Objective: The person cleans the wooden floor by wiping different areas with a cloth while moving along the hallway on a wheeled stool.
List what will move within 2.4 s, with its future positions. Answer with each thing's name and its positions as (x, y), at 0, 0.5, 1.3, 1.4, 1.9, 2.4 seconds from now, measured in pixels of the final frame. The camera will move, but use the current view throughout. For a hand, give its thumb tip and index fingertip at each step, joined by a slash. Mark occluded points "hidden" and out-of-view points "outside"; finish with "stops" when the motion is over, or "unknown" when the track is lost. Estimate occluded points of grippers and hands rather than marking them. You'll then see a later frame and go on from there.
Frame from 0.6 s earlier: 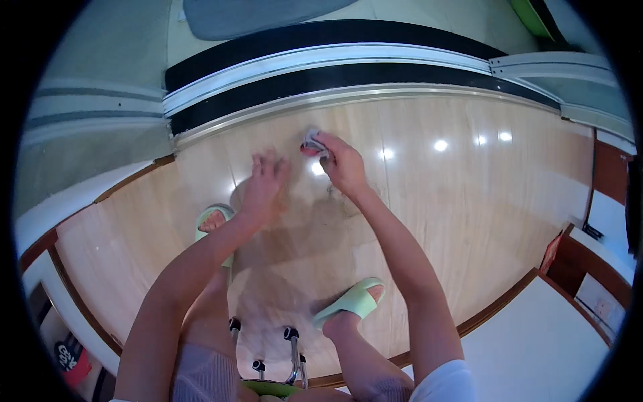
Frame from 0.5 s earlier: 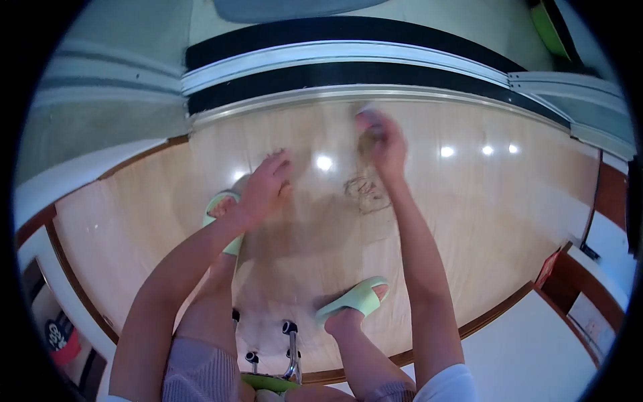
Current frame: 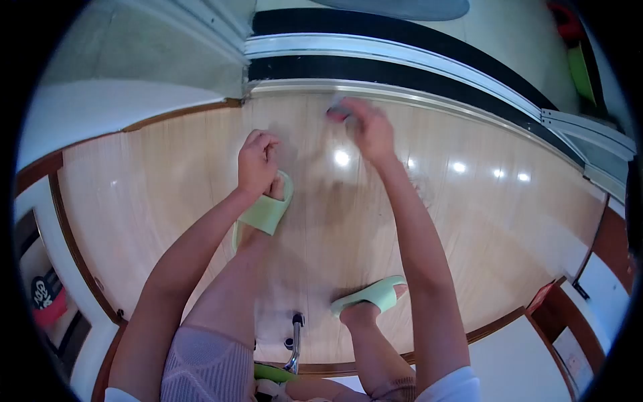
grey cloth with pink flowers: (340, 111) (275, 112) (266, 151) (279, 153) (421, 218) (428, 246)
left hand: (270, 150)/(276, 144) (255, 163)/(261, 156) (330, 235)/(332, 235) (327, 235)/(328, 233) (346, 226)/(354, 224) (427, 237)/(432, 227)
right hand: (356, 122)/(344, 106) (297, 109)/(273, 101) (276, 153)/(265, 145) (279, 164)/(271, 151) (419, 225)/(420, 213) (434, 252)/(428, 237)

